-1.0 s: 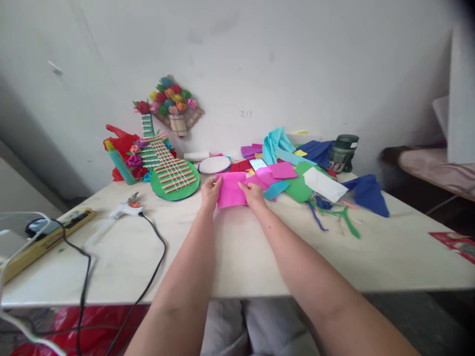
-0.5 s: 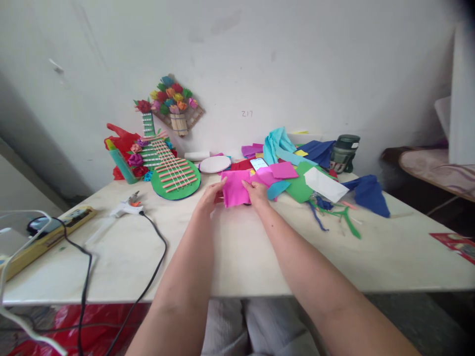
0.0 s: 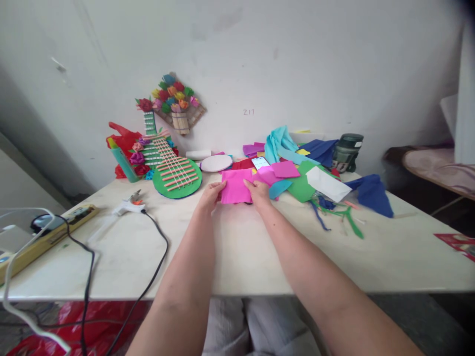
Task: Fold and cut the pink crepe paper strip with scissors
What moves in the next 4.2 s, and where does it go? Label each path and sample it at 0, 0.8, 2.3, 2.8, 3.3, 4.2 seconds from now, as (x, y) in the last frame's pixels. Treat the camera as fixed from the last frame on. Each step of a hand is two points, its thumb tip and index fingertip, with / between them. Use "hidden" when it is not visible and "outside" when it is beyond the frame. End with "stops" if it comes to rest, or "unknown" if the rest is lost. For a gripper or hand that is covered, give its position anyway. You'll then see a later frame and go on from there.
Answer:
right hand: (244, 180)/(255, 189) (247, 179)/(257, 189) (243, 181)/(254, 191) (238, 183)/(250, 193) (241, 180)/(245, 190) (246, 178)/(254, 190)

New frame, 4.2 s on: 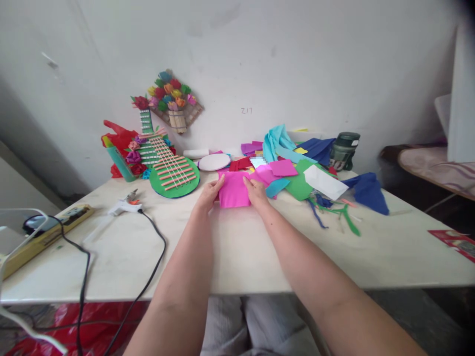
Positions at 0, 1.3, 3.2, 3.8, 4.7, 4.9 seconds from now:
stack of pink paper squares: (234, 190) (236, 192) (231, 192) (230, 185) (202, 173) (187, 177)
right hand: (244, 177)/(252, 189) (246, 177)/(252, 189) (240, 180)/(241, 180) (238, 180)/(240, 183) unknown

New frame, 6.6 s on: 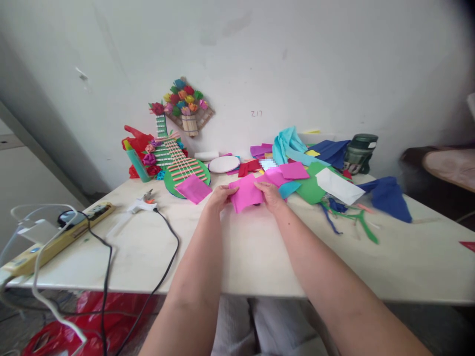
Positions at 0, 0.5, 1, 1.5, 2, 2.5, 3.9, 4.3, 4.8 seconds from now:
single pink paper square: (246, 192) (232, 178) (235, 180) (237, 190) (240, 193) (239, 198) stops
black-handled scissors: (255, 200) (254, 199) (252, 199) (253, 199) (264, 177) (254, 183) (250, 185) stops
left hand: (241, 189)/(239, 189) (225, 178)/(225, 176) (226, 178)/(226, 178) (230, 180)/(231, 182) (234, 181)/(235, 184) (231, 186)/(229, 191) (231, 187)/(229, 193) (229, 185)/(225, 186) (230, 193)/(217, 195)
right hand: (255, 183)/(256, 187) (253, 197)/(255, 191) (253, 200)/(253, 195) (252, 200)/(252, 193) (259, 182)/(263, 174) (255, 190)/(256, 188) (249, 192)/(252, 188) stops

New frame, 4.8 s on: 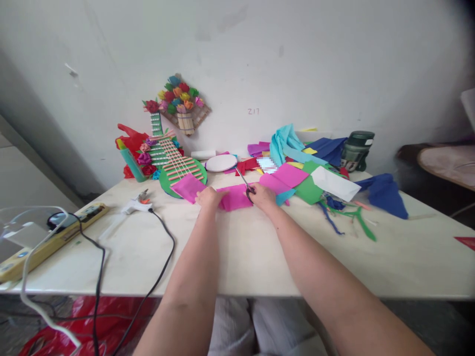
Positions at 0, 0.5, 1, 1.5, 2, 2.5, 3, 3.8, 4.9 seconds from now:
long pink crepe paper strip: (267, 183) (268, 183) (268, 183) (268, 183) (267, 182) (267, 182) (255, 185) (248, 185) (245, 182)
single pink paper square: (235, 198) (233, 197) (233, 196) (233, 196) (232, 196) (232, 195) (231, 189) (219, 183) (221, 178)
black-handled scissors: (246, 185) (246, 185) (246, 185) (248, 184) (249, 183) (251, 182) (260, 179) (262, 179) (250, 202)
left hand: (227, 192)/(214, 194) (222, 190)/(218, 190) (219, 190)/(217, 191) (217, 190)/(216, 191) (214, 184)/(210, 190) (225, 194)/(213, 195) (219, 185)/(216, 186) (207, 179)/(205, 179) (208, 176)/(207, 177)
right hand: (247, 192)/(248, 188) (246, 192)/(249, 188) (247, 191)/(249, 187) (248, 191)/(249, 187) (250, 188)/(250, 186) (252, 187)/(251, 186) (258, 184)/(260, 181) (261, 182)/(262, 181) (262, 185)/(258, 183)

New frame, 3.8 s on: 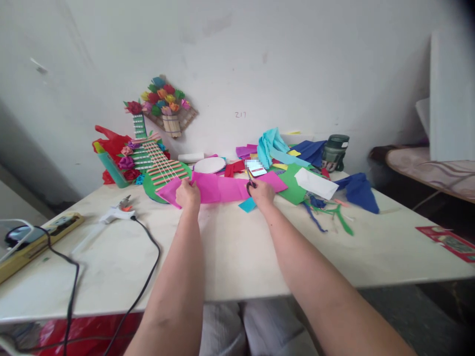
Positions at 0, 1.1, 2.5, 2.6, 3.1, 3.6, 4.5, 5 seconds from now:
long pink crepe paper strip: (236, 188) (233, 185) (236, 187) (236, 187) (240, 177) (244, 184) stops
black-handled scissors: (250, 181) (239, 204) (239, 204) (239, 204) (239, 204) (239, 204) (233, 205) (277, 204)
small turquoise paper piece: (248, 205) (248, 205) (248, 205) (248, 205) (248, 205) (248, 205) (248, 205) (288, 198)
left hand: (194, 183)/(192, 183) (196, 179)/(195, 180) (197, 180)/(197, 182) (197, 180)/(196, 182) (198, 181)/(197, 183) (198, 181)/(197, 184) (200, 181)/(199, 182) (203, 181)/(203, 184)
right hand: (249, 185)/(250, 183) (250, 187)/(246, 186) (269, 192)/(267, 190) (270, 191)/(267, 190) (277, 175)/(274, 175) (287, 175)/(291, 169) (224, 209)/(221, 203) (241, 189)/(242, 189)

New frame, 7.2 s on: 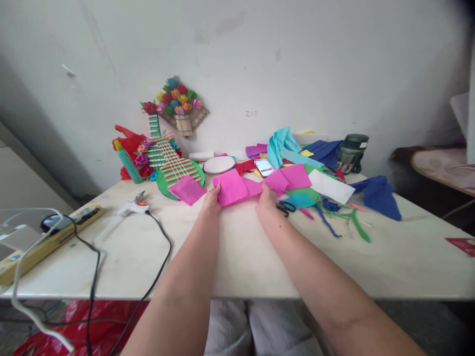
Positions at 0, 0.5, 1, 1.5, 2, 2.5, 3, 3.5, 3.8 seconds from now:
long pink crepe paper strip: (257, 186) (252, 191) (257, 196) (257, 198) (257, 198) (255, 198) (257, 195) (250, 195) (250, 194)
left hand: (222, 183)/(222, 181) (228, 185)/(228, 184) (238, 189)/(241, 186) (239, 190)/(241, 189) (224, 181)/(233, 192) (237, 187)/(230, 197) (229, 184)/(220, 193) (216, 188)/(214, 196) (216, 191)/(214, 197)
right hand: (263, 181)/(261, 182) (250, 170)/(252, 171) (234, 178)/(234, 182) (235, 182)/(236, 185) (234, 179)/(237, 183) (233, 180)/(234, 184) (238, 174)/(242, 184) (246, 186)/(245, 190) (252, 188)/(252, 189)

